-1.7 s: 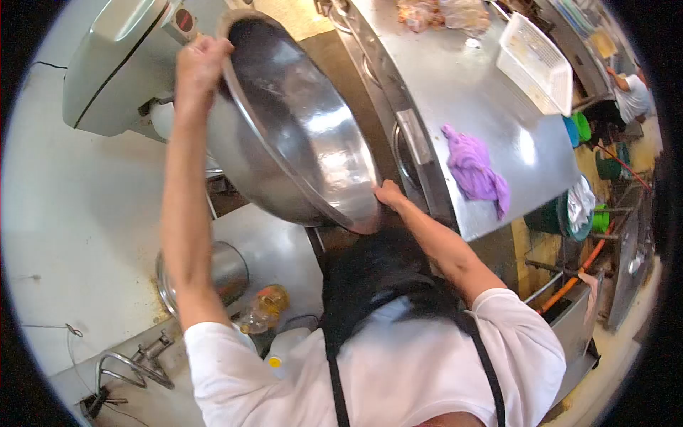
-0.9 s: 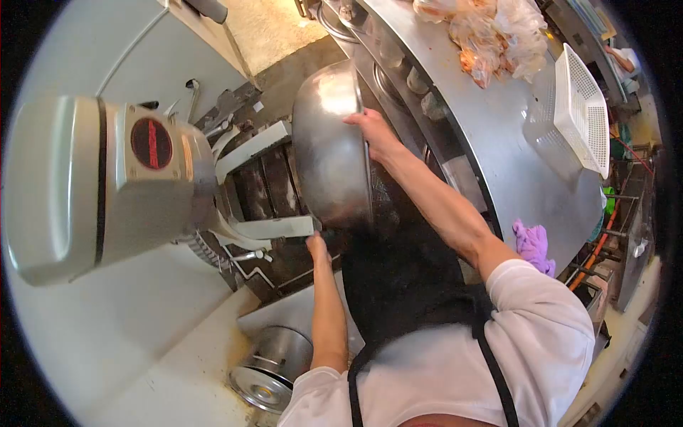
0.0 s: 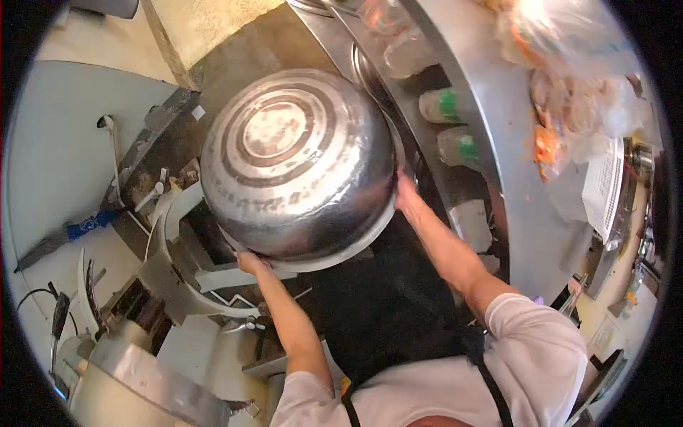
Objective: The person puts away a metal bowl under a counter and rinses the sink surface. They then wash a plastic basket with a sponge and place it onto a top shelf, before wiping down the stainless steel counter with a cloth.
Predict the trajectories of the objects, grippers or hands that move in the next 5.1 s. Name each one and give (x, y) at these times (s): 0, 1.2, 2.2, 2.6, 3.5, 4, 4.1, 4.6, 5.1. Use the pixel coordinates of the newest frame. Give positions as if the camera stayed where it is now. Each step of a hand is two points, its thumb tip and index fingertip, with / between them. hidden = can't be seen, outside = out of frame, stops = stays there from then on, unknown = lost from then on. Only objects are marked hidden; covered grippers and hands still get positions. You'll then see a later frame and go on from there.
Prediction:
large steel bowl with flat rim: (301, 169) (268, 107) (213, 124) (227, 113) (272, 73) (289, 75) (292, 73) (282, 60) (248, 68)
steel bowl with rolled rim: (366, 70) (366, 70) (366, 70) (366, 70) (366, 70) (366, 70) (394, 115) (388, 98) (381, 78)
left hand: (234, 251)/(244, 247) (193, 153)/(198, 148) (154, 173)/(147, 162) (149, 190)/(150, 178) (191, 107)/(197, 104) (228, 102)/(233, 100) (233, 102)/(238, 100) (244, 115)/(248, 110) (252, 88)/(246, 76)
right hand: (397, 169)/(387, 173) (351, 128)/(362, 124) (299, 123)/(302, 116) (312, 112)/(300, 114) (347, 83)/(343, 84) (383, 95)/(383, 99) (417, 120)/(417, 126) (408, 142)/(400, 147) (371, 139)/(370, 142)

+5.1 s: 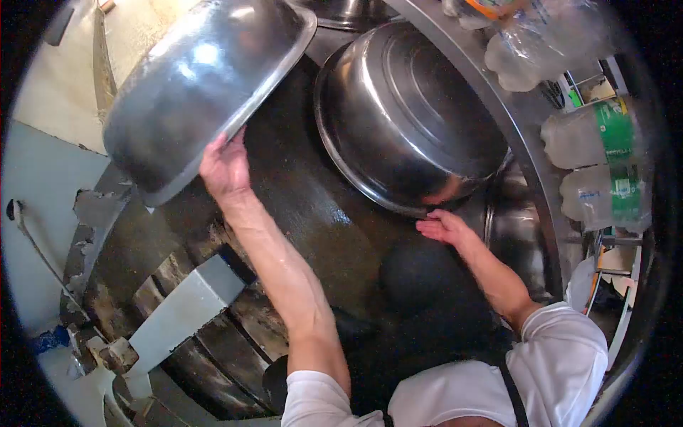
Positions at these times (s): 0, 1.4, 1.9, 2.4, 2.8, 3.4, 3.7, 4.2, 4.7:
large steel bowl with flat rim: (208, 94) (297, 109) (278, 120) (284, 118) (284, 109) (332, 137) (388, 134) (394, 151) (394, 151)
steel bowl with rolled rim: (411, 120) (439, 137) (411, 123) (421, 151) (430, 181) hidden hidden hidden hidden
left hand: (219, 136)/(207, 114) (357, 191)/(381, 188) (342, 188)/(356, 177) (360, 195)/(377, 192) (295, 233)/(322, 220) (255, 251)/(259, 228) (313, 186)/(325, 177) (333, 137)/(331, 142) unknown
right hand: (429, 212)/(425, 217) (400, 224)/(388, 219) (377, 174)/(372, 174) (409, 126)/(375, 123) (392, 131)/(382, 130) (454, 176)/(426, 176) (472, 215)/(451, 221) (459, 194)/(449, 188) unknown

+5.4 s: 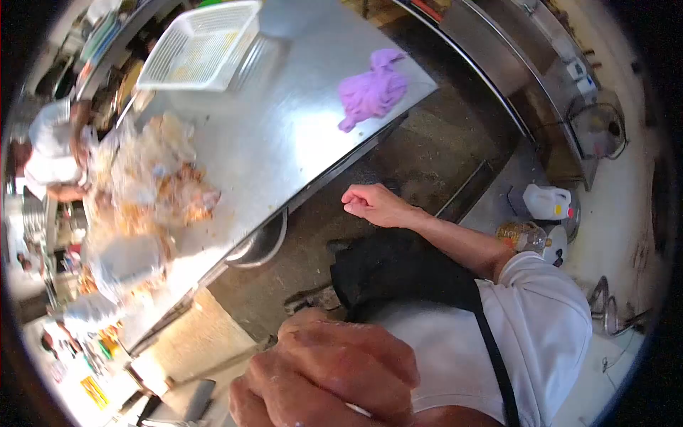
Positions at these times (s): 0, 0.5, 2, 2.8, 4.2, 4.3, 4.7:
curved chrome faucet spout: hidden hidden outside (534, 0) (534, 3) (532, 2) outside
left hand: outside (278, 28)/(257, 24) outside outside outside outside outside
right hand: (348, 208)/(350, 202) (496, 122)/(495, 119) outside outside outside outside outside

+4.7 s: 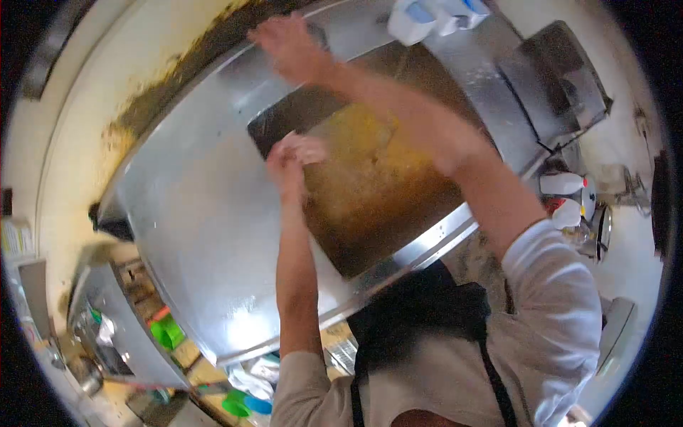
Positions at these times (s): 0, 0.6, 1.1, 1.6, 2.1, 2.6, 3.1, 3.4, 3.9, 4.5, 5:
pale pink cloth: (301, 152) (284, 107) (273, 105) (404, 26) (451, 4) stops
curved chrome faucet spout: (280, 37) (278, 29) (278, 29) (278, 29) (275, 34) (276, 37) (273, 33) (278, 31) (286, 25) (300, 25) (301, 20)
left hand: (294, 148)/(294, 140) (269, 85)/(287, 83) (268, 78)/(274, 86) (284, 83)/(288, 87) (292, 113)/(291, 105) (298, 296)/(275, 308) (325, 214)/(294, 210) (286, 331)/(269, 346) (220, 227)/(208, 227) (243, 303)/(226, 318) (156, 209)/(144, 210)
right hand: (272, 57)/(255, 36) (292, 110)/(296, 88) (280, 115)/(278, 93) (406, 29)/(408, 32) (306, 36)/(294, 7) (271, 44)/(266, 35) (266, 41)/(262, 31) (266, 40)/(256, 28) (260, 46)/(254, 36) (269, 42)/(270, 33) (260, 35)/(256, 25)

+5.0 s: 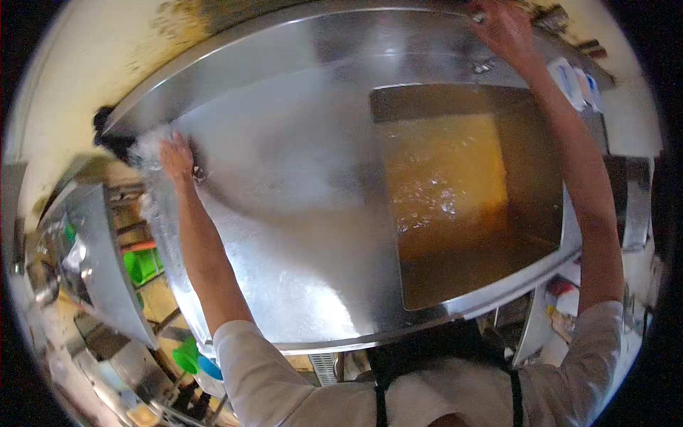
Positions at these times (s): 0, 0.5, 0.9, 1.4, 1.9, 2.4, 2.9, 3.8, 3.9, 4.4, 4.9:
curved chrome faucet spout: (487, 19) (485, 47) (471, 27) (482, 39) (482, 27) (481, 15) (483, 10) (483, 9) (480, 8) (457, 16) (473, 10)
left hand: (188, 138)/(169, 134) (436, 211)/(427, 175) (197, 256)/(173, 264) (407, 166)/(391, 137) (304, 220)/(277, 210) (303, 312)/(272, 315) (312, 152)/(284, 138) (325, 99)/(303, 79) (383, 120)/(366, 89) (246, 125)/(220, 125) (234, 191)/(211, 185)
right hand: (473, 11)/outside (479, 17)/(487, 8) (474, 24)/(480, 9) (479, 23)/(484, 9) (479, 28)/(486, 15) (471, 20)/(470, 2) (473, 16)/outside (479, 5)/outside (476, 3)/outside (477, 13)/(479, 1) (471, 19)/outside

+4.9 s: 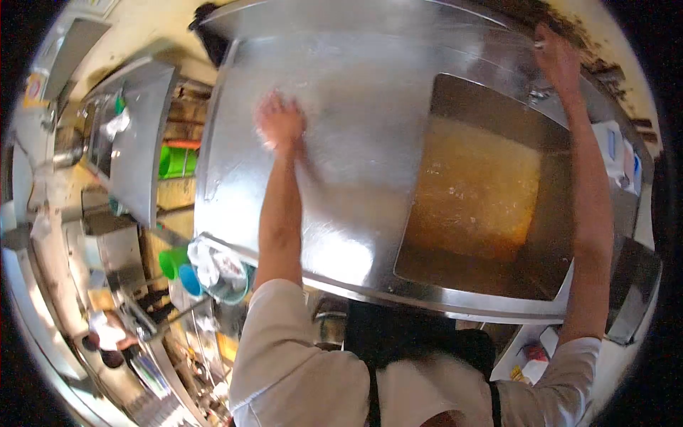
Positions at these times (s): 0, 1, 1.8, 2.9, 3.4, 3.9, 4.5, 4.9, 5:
curved chrome faucet spout: (546, 47) (550, 46) (550, 45) (554, 62) (554, 70) (547, 56) (549, 75) hidden hidden
left hand: (295, 106)/(278, 95) (256, 167)/(237, 158) (235, 205)/(220, 204) (334, 114)/(310, 100) (283, 227)/(258, 222) (359, 104)/(343, 88) (291, 41)/(276, 29) unknown
right hand: (534, 44)/(537, 27) (538, 40)/(542, 28) (535, 41)/(541, 28) (541, 59)/(546, 48) (543, 63)/(548, 56) (544, 52)/(549, 48) (547, 57)/(550, 46) unknown

